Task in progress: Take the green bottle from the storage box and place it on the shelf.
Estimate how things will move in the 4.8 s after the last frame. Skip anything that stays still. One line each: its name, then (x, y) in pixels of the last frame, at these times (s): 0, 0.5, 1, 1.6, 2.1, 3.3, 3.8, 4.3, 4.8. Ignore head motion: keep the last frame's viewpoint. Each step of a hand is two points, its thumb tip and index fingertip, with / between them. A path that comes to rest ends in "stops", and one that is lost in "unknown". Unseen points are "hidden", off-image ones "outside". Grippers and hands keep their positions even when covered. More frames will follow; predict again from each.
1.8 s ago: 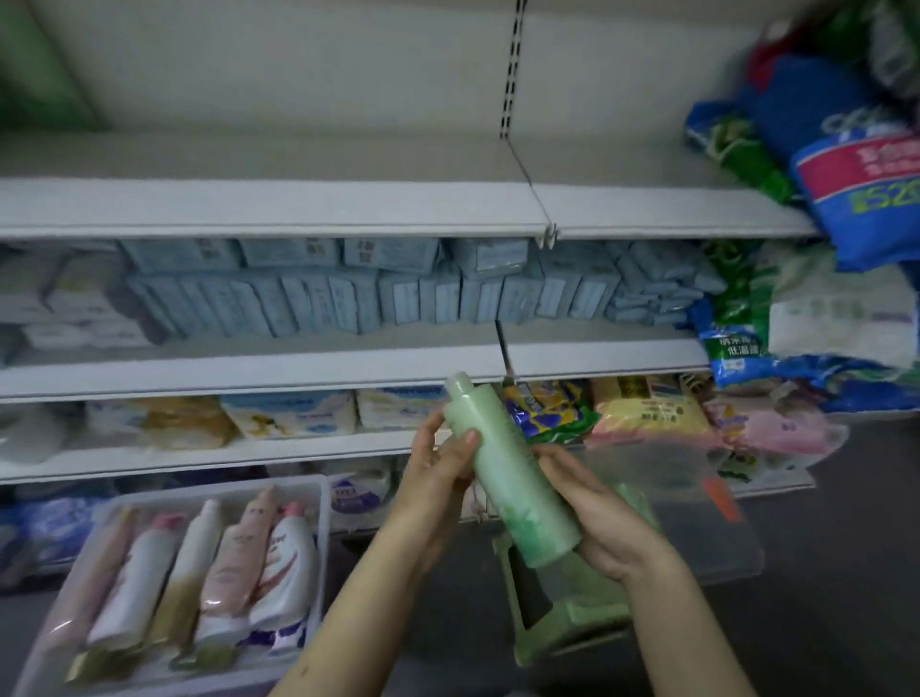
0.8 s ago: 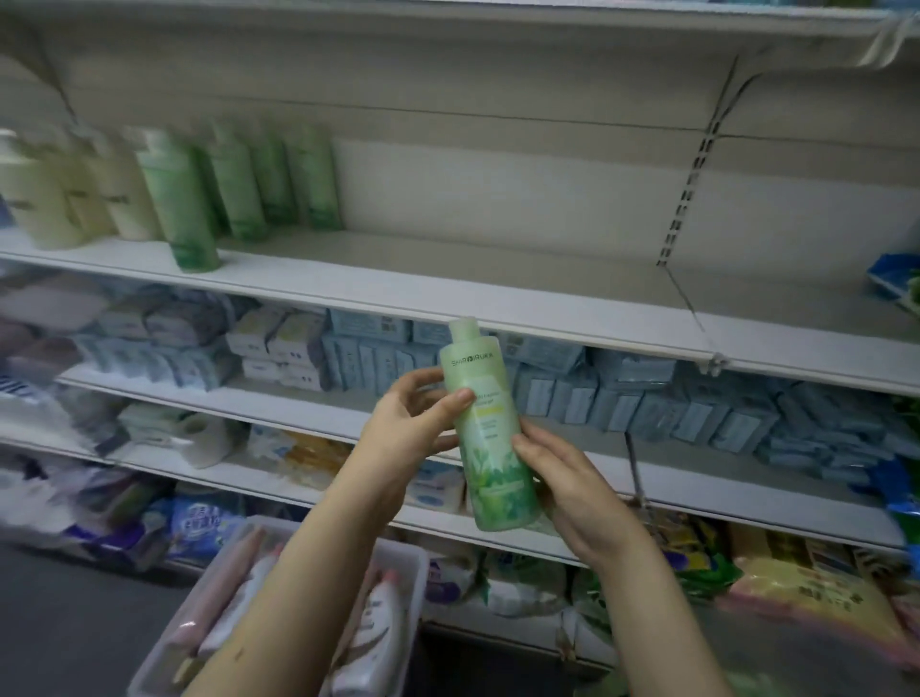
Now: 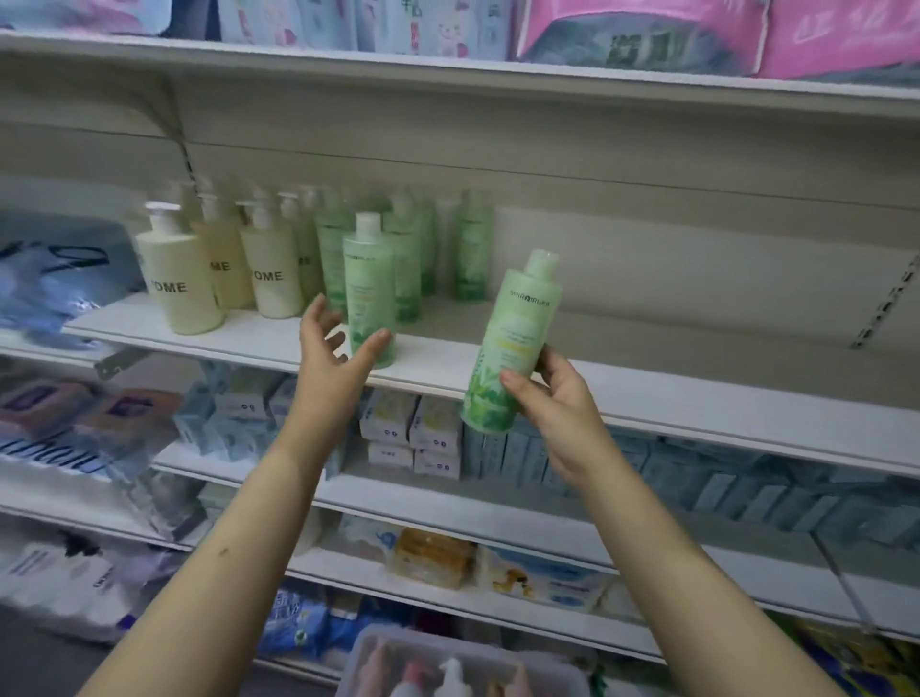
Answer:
green bottle: (512, 345) (465, 304) (461, 293) (466, 277) (467, 265) stops
left hand: (385, 328)/(327, 294) (371, 310)/(363, 290) (368, 319)/(378, 310) (370, 323)/(381, 312) (369, 320)/(382, 312) (327, 325)/(321, 311) (777, 543)/(773, 497) unknown
right hand: (501, 374)/(506, 343) (458, 335)/(479, 299) (452, 321)/(468, 297) (460, 308)/(477, 281) (459, 297)/(477, 275) (528, 321)/(540, 303) outside unknown

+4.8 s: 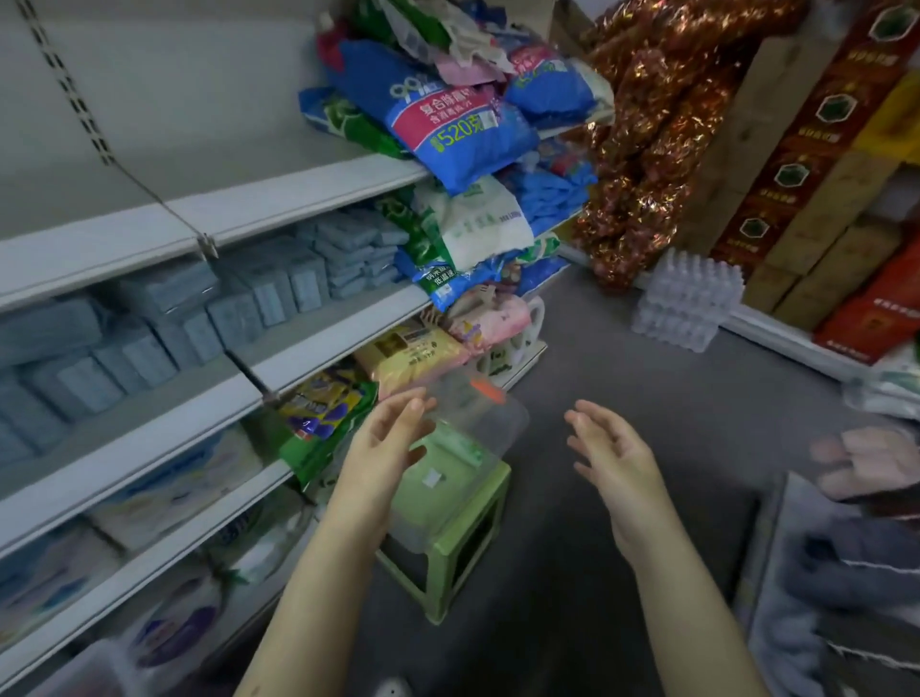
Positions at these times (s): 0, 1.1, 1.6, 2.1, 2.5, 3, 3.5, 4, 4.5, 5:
green bottle: (457, 444) (457, 444) (454, 439) (455, 446) (443, 435) (373, 608) outside outside hidden hidden
left hand: (419, 398)/(430, 389) (382, 455)/(362, 515) (369, 493)/(379, 513) (368, 496)/(378, 519) (369, 494)/(363, 527) (347, 615)/(348, 608) outside outside unknown
right hand: (578, 414)/(574, 399) (468, 412)/(475, 414) (457, 444)/(466, 442) (455, 460)/(463, 454) (443, 438)/(450, 440) (397, 605)/(355, 581) outside outside unknown

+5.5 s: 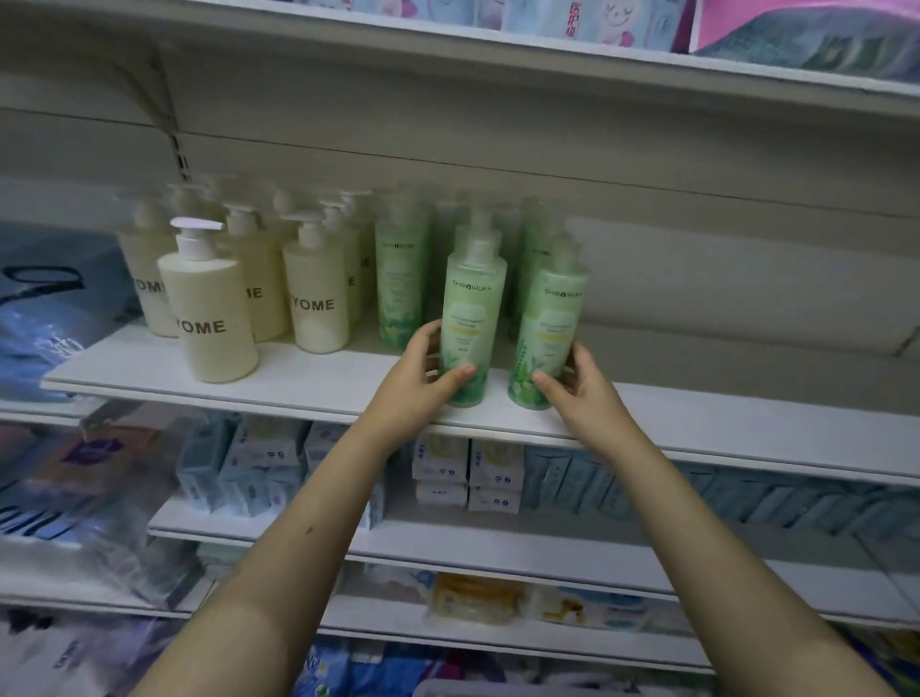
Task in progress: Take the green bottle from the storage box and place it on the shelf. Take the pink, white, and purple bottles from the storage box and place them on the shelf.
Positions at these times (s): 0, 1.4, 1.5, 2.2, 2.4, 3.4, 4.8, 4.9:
green bottle: (548, 326) (540, 296) stops
left hand: (473, 365)/(452, 321) (469, 400)/(425, 362) (484, 415)/(452, 379) (836, 566)/(818, 537) outside/(902, 616) outside outside outside
right hand: (531, 374)/(547, 331) (599, 372)/(609, 351) (630, 391)/(630, 370) outside outside outside outside outside

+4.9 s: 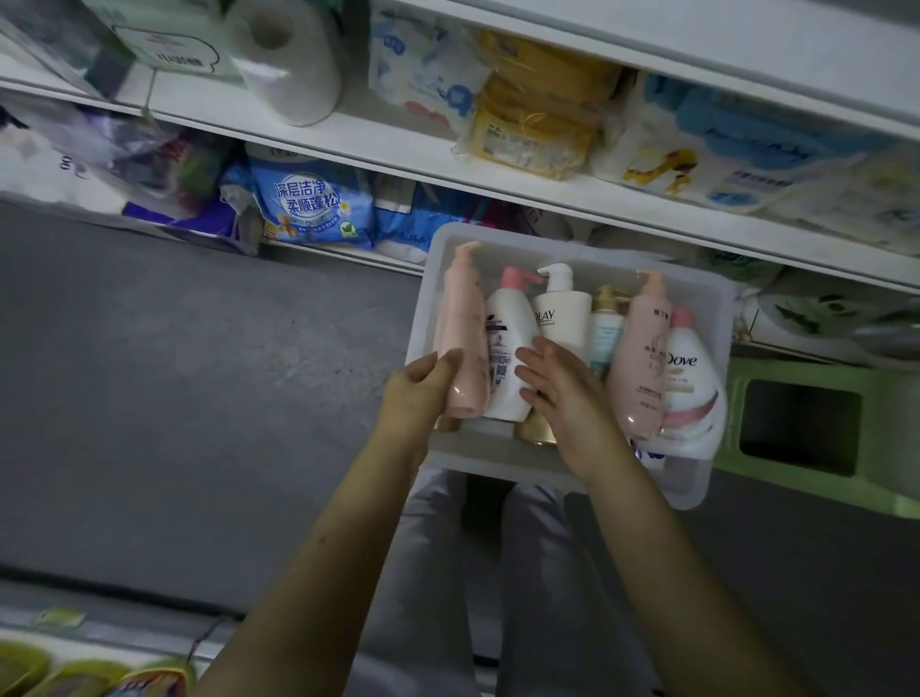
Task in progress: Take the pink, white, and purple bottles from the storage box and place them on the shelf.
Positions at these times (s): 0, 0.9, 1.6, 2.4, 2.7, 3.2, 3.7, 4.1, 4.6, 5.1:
pink pump bottle: (463, 333) outside hidden hidden hidden hidden hidden hidden hidden hidden
left hand: (457, 352)/(463, 361) outside unknown
right hand: (542, 346)/(528, 340) outside unknown

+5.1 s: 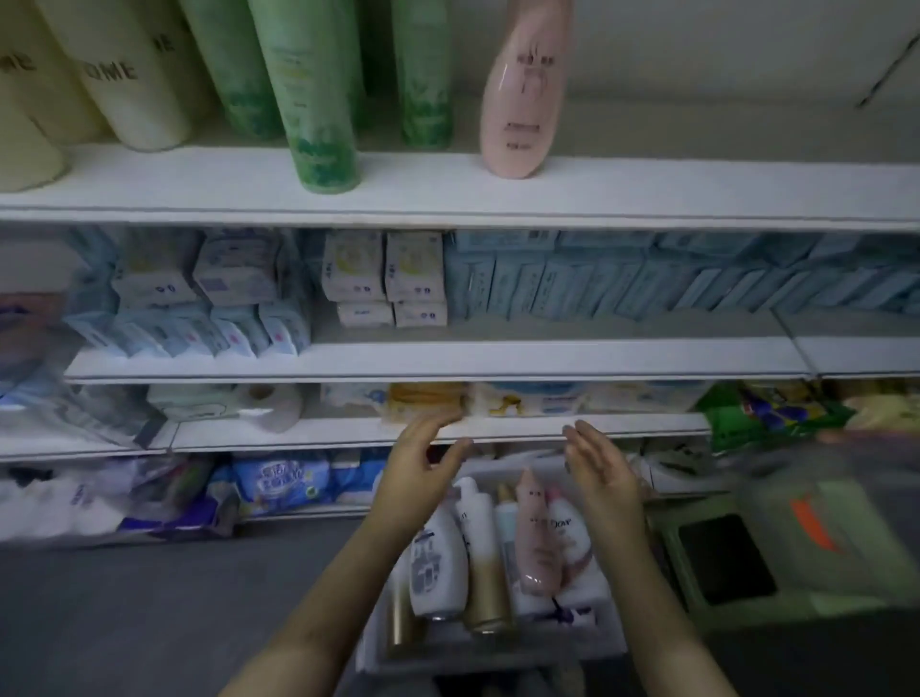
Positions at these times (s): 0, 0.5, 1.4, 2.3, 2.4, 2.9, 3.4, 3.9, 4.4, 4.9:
pink pump bottle: (536, 536) (536, 536) (533, 532) (570, 311) (569, 275) (555, 80) (539, 66) (538, 66) (536, 59) (536, 101)
left hand: (472, 437)/(468, 416) (496, 559)/(491, 547) (532, 537)/(527, 531) (557, 361)/(545, 313) (548, 322)/(543, 273) (530, 150)/(513, 88) (521, 139)/(487, 42) (526, 151)/(511, 44) (527, 147)/(509, 58) (494, 215)/(467, 139)
right hand: (562, 454)/(565, 426) (551, 548)/(553, 537) (565, 547)/(557, 541) (595, 349)/(570, 320) (588, 313)/(573, 283) (568, 141)/(581, 92) (544, 127)/(576, 61) (548, 143)/(563, 66) (544, 145)/(561, 69) (592, 215)/(620, 156)

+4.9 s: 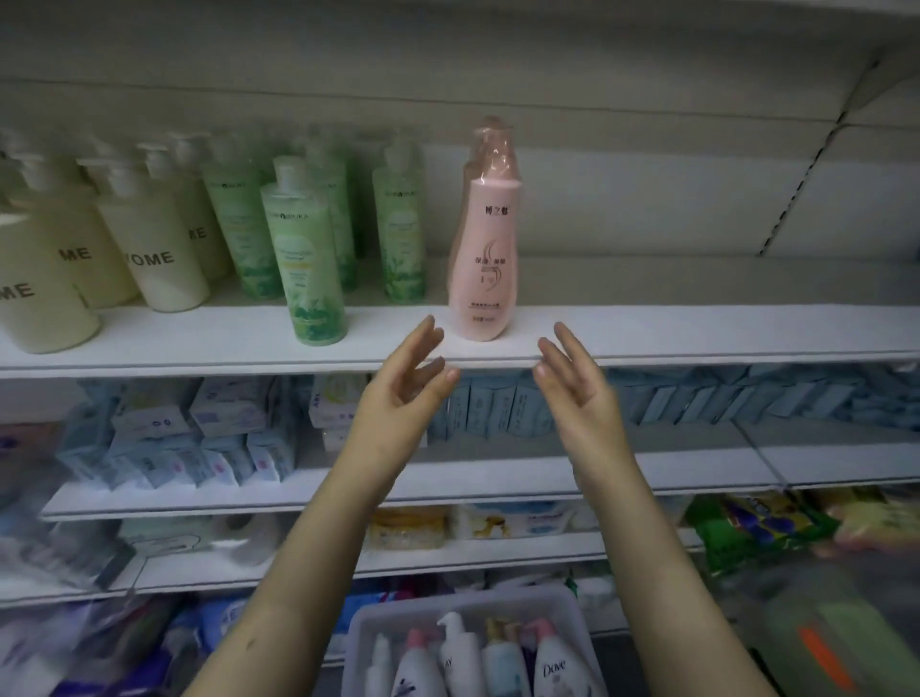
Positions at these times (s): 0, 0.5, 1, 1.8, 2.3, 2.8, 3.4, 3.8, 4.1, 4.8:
white Dove bottle with pink pump: (417, 668) (417, 668) (417, 668) (423, 691) outside (450, 692) (623, 608) (624, 570) (598, 519) (620, 271)
left hand: (452, 371)/(430, 313) (427, 630)/(418, 589) outside/(408, 680) outside/(398, 685) outside outside/(434, 696) (608, 615)/(610, 610) (617, 588)/(612, 577) (572, 536)/(575, 522) (534, 297)/(455, 236)
right hand: (534, 367)/(553, 320) (529, 615)/(533, 584) outside/(507, 678) outside outside/(503, 696) outside/(463, 688) (661, 612)/(627, 579) (665, 582)/(623, 548) (642, 552)/(617, 504) (636, 305)/(668, 251)

